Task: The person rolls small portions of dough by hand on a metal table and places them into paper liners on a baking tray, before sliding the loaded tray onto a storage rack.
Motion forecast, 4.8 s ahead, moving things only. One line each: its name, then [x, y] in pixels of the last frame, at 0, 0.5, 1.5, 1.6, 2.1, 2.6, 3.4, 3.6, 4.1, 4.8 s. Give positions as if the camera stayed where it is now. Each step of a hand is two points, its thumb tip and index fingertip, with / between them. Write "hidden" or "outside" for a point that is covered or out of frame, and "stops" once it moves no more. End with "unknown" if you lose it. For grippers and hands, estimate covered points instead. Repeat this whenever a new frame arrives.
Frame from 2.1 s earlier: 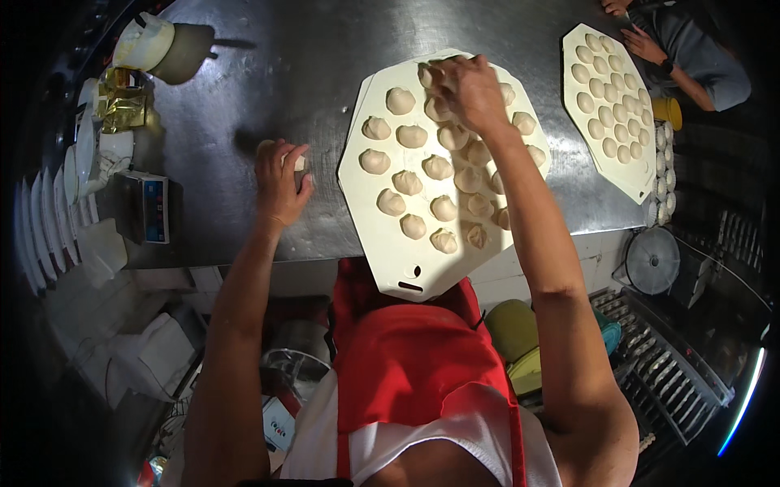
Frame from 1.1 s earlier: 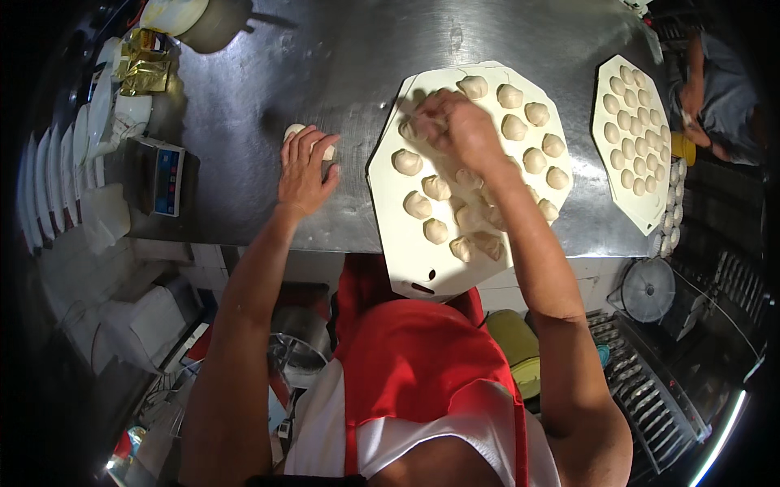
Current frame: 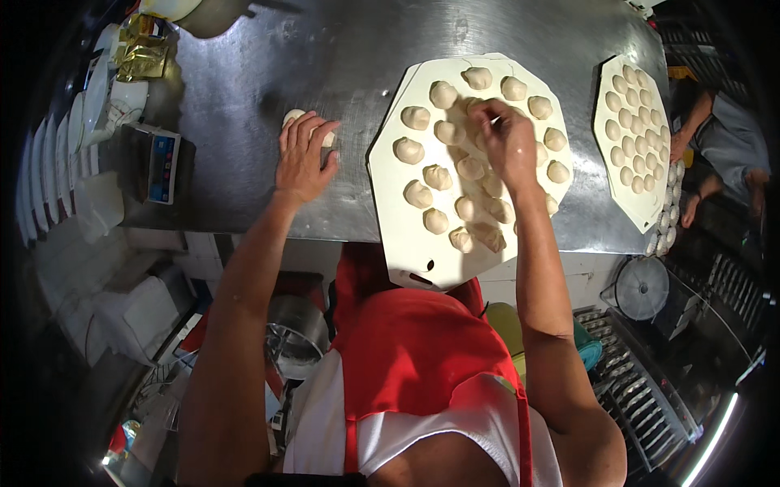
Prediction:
oblong lump of dough: [308, 128] [309, 127] [311, 122] [308, 125] [310, 124] [307, 124] [310, 123] [309, 124] [329, 115] [367, 143]
small rough dough portion: [490, 237] [490, 237] [494, 236] [496, 232] [495, 235] [497, 232] [497, 232] [491, 233] [486, 209] [486, 209]
left hand: [332, 153]/[337, 121] [330, 150]/[337, 120] [327, 144]/[336, 117] [325, 146]/[334, 119] [326, 146]/[334, 119] [325, 146]/[332, 118] [327, 145]/[335, 119] [328, 145]/[335, 119] [340, 125]/[334, 112] [382, 153]/[374, 142]
right hand: [471, 118]/[470, 107] [478, 147]/[479, 131] [497, 245]/[499, 228] [497, 242]/[500, 228] [493, 248]/[500, 232] [463, 250]/[467, 235] [472, 249]/[475, 234] [496, 255]/[501, 251] [433, 271]/[439, 271] [446, 275]/[455, 271]

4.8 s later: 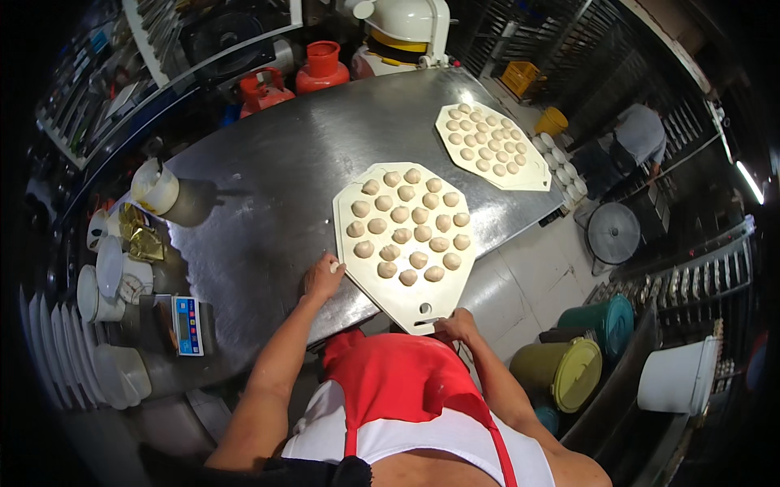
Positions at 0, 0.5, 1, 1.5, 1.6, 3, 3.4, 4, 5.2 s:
white octagonal dough plate: [406, 239] [388, 175] [375, 122] stops
oblong lump of dough: [331, 265] [321, 277] [324, 276] [328, 276] [335, 264] [265, 320] [263, 319] [264, 317] [258, 319]
left hand: [344, 266]/[335, 264] [331, 269]/[323, 273] [319, 282]/[310, 288] [333, 275]/[324, 282] [338, 260]/[330, 268] [281, 323]/[270, 313] [279, 320]/[269, 311] [280, 318]/[270, 309] [273, 320]/[262, 311]
right hand: [438, 322]/[444, 318] [432, 232]/[432, 227] [450, 134]/[449, 132] [439, 112]/[436, 110] [405, 140]/[401, 143] [282, 280]/[282, 280] [285, 281]/[283, 281] [265, 269]/[259, 266] [278, 276]/[284, 255]

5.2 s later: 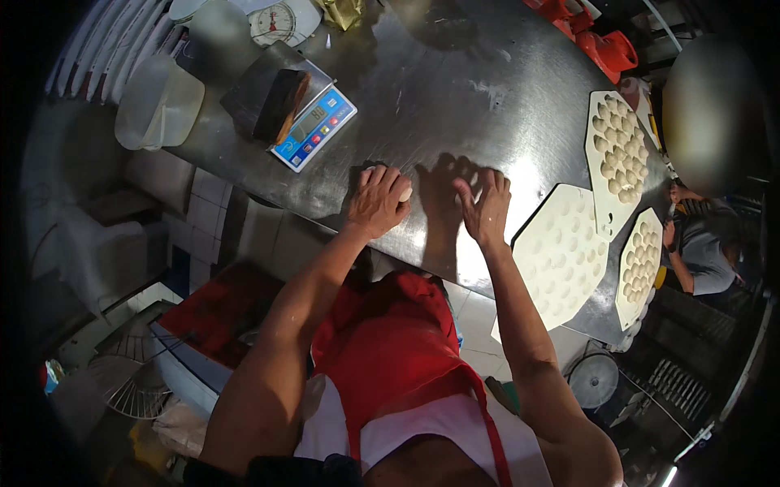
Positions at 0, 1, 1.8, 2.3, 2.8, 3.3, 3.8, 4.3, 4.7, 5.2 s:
oblong lump of dough: [397, 191] [407, 143] stops
round dough ball: hidden hidden [593, 345] [605, 340] [608, 341] stops
round dough ball: hidden hidden [622, 309] [612, 337] stops
round dough ball: hidden hidden hidden hidden hidden hidden [637, 300] [637, 324] [621, 342] [623, 342]
left hand: [403, 201]/[405, 185] [513, 296]/[512, 288] [593, 348]/[595, 343] [605, 341]/[606, 337] [629, 301]/[631, 297] [623, 329]/[626, 323] [633, 297]/[636, 292] [632, 324]/[636, 315] [616, 344]/[619, 339] [616, 288]/[613, 284]
right hand: [459, 181]/[478, 169] [515, 315]/[526, 295] [618, 309]/[622, 304] [611, 338]/[613, 335] [632, 297]/[631, 288] [628, 323]/[632, 318] [642, 300]/[642, 294] [637, 317]/[642, 310] [633, 326]/[634, 322] [628, 307]/[628, 302]

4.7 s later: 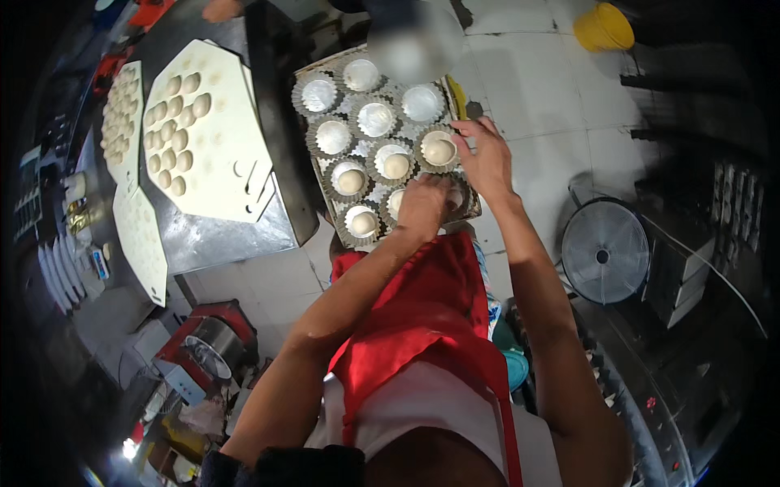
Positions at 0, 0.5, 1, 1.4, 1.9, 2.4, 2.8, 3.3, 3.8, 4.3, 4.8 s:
round dough ball: hidden [179, 188] [247, 173] [337, 141] stops
round dough ball: hidden [234, 173] [299, 131] [373, 123] [378, 117] stops
round dough ball: hidden hidden hidden hidden hidden hidden hidden [200, 118] [356, 169] [416, 113] [417, 98]
round dough ball: hidden hidden hidden hidden hidden hidden hidden hidden [360, 66] [409, 55] [409, 55]
left hand: [453, 207]/[454, 190] [190, 184]/[183, 186] [249, 173]/[240, 166] [336, 142]/[334, 128] [256, 228]/[258, 224] [366, 254]/[364, 250] [382, 241]/[375, 237] [203, 113]/[197, 120] [340, 169]/[331, 150] [413, 110]/[407, 105] [334, 224]/[334, 212]
right hand: [458, 140]/[457, 130] [227, 179]/[229, 168] [291, 144]/[295, 122] [385, 125]/[380, 110] [295, 216]/[283, 201] [385, 232]/[375, 202] [482, 180]/[485, 170] [270, 130]/[265, 117] [355, 78]/[361, 60] [477, 131]/[477, 131] [471, 164]/[472, 170]

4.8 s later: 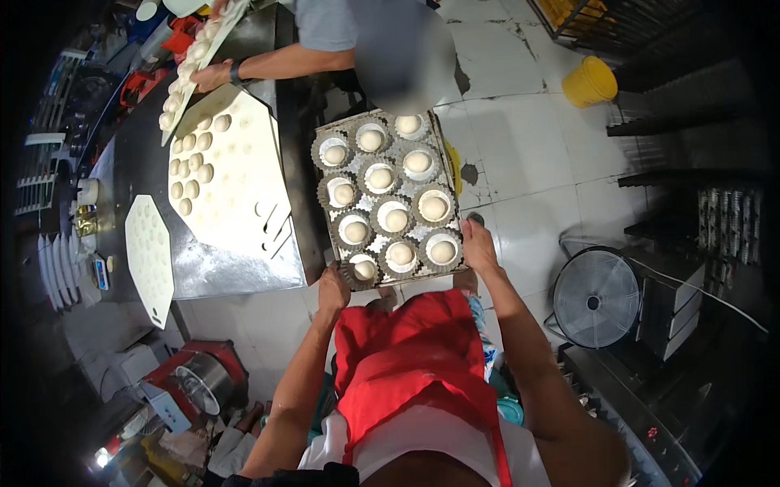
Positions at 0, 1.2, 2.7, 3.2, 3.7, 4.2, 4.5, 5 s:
baking tray with fluted liners: [390, 197] [608, 169] [677, 223] [684, 216] [685, 222] [689, 221] hidden hidden
left hand: [340, 273]/[340, 263] [545, 135]/[551, 143] [669, 197]/[668, 199] [673, 202]/[670, 205] [653, 189]/[653, 190] [615, 179]/[613, 180] [608, 167]/[604, 168] [628, 89]/[643, 116]
right hand: [464, 221]/[465, 226] [620, 237]/[607, 241] [669, 283]/[664, 277] [664, 254]/[660, 248] [678, 243]/[677, 238] [688, 230]/[682, 227] [682, 226]/[672, 222] [667, 136]/[661, 133]

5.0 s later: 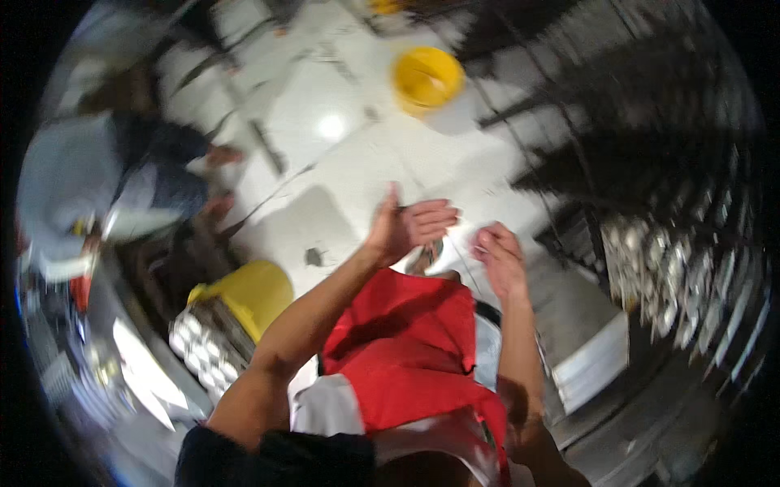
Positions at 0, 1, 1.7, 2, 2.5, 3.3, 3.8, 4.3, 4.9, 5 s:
white octagonal dough plate: hidden [136, 373] [136, 373] [136, 373] [151, 347] [178, 383] [158, 375] [158, 375] hidden hidden
white octagonal dough plate: [142, 344] [142, 344] [142, 344] [143, 348] [170, 345] [166, 375] [160, 371] stops
round dough ball: hidden hidden hidden hidden hidden hidden hidden [151, 363] [181, 320] [175, 323]
round dough ball: hidden [125, 321] [125, 321] [125, 321] [125, 321] [125, 321] [125, 321] [158, 355] [186, 312] [181, 317]
left hand: [395, 182]/[446, 203] [261, 456]/[265, 439] [217, 422]/[220, 413] [171, 390]/[170, 386] [162, 391]/[168, 392] [201, 413]/[203, 399] [169, 397]/[166, 392] [153, 363]/[148, 360] [183, 323]/[180, 315] [179, 327]/[174, 320]
right hand: [496, 231]/[482, 230] [290, 411]/[295, 404] [182, 382]/[171, 371] [191, 385]/[178, 376] [204, 371]/[208, 362] [188, 394]/[192, 385] [167, 370]/[170, 368] [161, 358]/[158, 352] [188, 310]/[184, 304] [181, 315]/[177, 309]

